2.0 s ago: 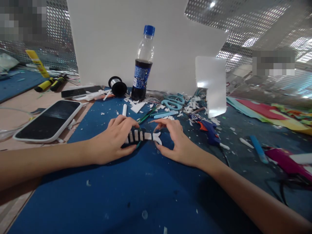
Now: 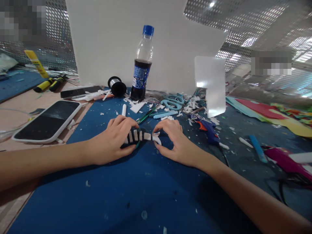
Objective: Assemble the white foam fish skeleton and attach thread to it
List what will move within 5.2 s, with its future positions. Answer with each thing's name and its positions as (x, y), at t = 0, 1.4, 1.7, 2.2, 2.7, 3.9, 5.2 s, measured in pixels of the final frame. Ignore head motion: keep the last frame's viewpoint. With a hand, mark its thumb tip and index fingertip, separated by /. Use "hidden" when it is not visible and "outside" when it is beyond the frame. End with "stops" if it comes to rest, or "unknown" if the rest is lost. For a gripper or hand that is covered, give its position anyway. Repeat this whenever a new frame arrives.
left hand: (134, 142)/(137, 132) (123, 117)/(122, 111) (125, 120)/(126, 111) (128, 125)/(141, 119) (132, 126)/(135, 112) (126, 116)/(122, 112) (115, 86)/(114, 84)
right hand: (159, 144)/(156, 135) (168, 125)/(170, 117) (184, 114)/(178, 121) (188, 113)/(178, 120) (180, 118)/(176, 120) (185, 117)/(188, 115) (182, 114)/(183, 114)

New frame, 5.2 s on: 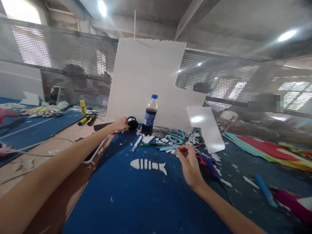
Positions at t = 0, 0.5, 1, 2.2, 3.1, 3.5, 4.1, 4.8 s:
black thread spool: (132, 123) (132, 123) (129, 121) (153, 104) (168, 106) (168, 104) (153, 130) (158, 105)
left hand: (130, 124)/(129, 122) (126, 115)/(127, 115) (125, 98)/(126, 100) (112, 89)/(116, 91) (115, 81)/(112, 86) (99, 66)/(99, 70) (117, 88)/(114, 90) (129, 101)/(122, 104)
right hand: (178, 150)/(179, 149) (139, 131)/(139, 124) (128, 123)/(130, 120) (163, 110)/(152, 109) (171, 105)/(169, 108) (169, 106)/(173, 106) (158, 116)/(151, 116) (164, 101)/(160, 105)

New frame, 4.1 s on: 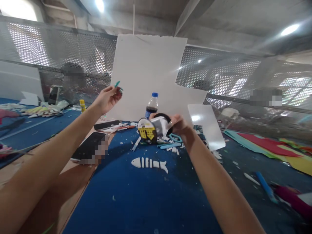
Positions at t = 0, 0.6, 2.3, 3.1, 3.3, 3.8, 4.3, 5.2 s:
black thread spool: (154, 129) (159, 104) (125, 137) (137, 111) (141, 109) (135, 126) (135, 127) (134, 129)
left hand: (117, 86)/(114, 89) (129, 100)/(123, 103) unknown
right hand: (159, 115)/(152, 115) (165, 99)/(161, 103) (129, 141)/(131, 134) (146, 118)/(143, 114) (148, 112)/(144, 112) (140, 123)/(134, 125) unknown

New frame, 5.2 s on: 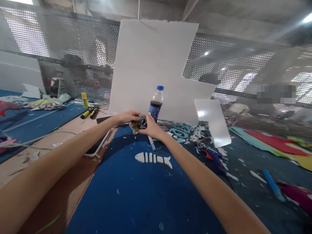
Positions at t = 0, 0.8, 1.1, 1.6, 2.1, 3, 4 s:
black thread spool: (138, 124) (137, 126) (136, 126) (136, 130) stops
left hand: (143, 119)/(145, 119) (143, 114)/(140, 115) (142, 112)/(139, 114) (143, 103)/(140, 105) (147, 97)/(141, 101) (145, 82)/(142, 90) (130, 89)/(128, 95)
right hand: (137, 130)/(140, 115) (133, 127)/(140, 123) (132, 125)/(141, 124) (130, 128)/(139, 127) (132, 136)/(135, 124) (143, 137)/(133, 126) (143, 112)/(143, 121)

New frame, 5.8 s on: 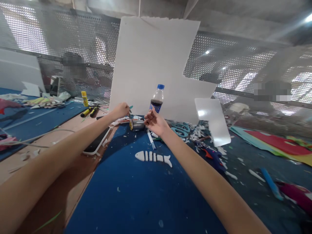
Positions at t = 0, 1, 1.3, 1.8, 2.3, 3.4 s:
right hand: (151, 105)/(150, 112) (138, 114)/(136, 119) (144, 109)/(140, 116) (144, 108)/(143, 115) (146, 111)/(143, 112) (141, 116)/(140, 115)

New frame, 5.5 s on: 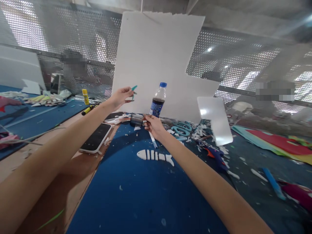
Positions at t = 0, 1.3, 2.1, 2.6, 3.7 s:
left hand: (135, 90)/(131, 94) (126, 83)/(123, 86) (137, 98)/(134, 101) (132, 118)/(128, 118) (144, 100)/(143, 110)

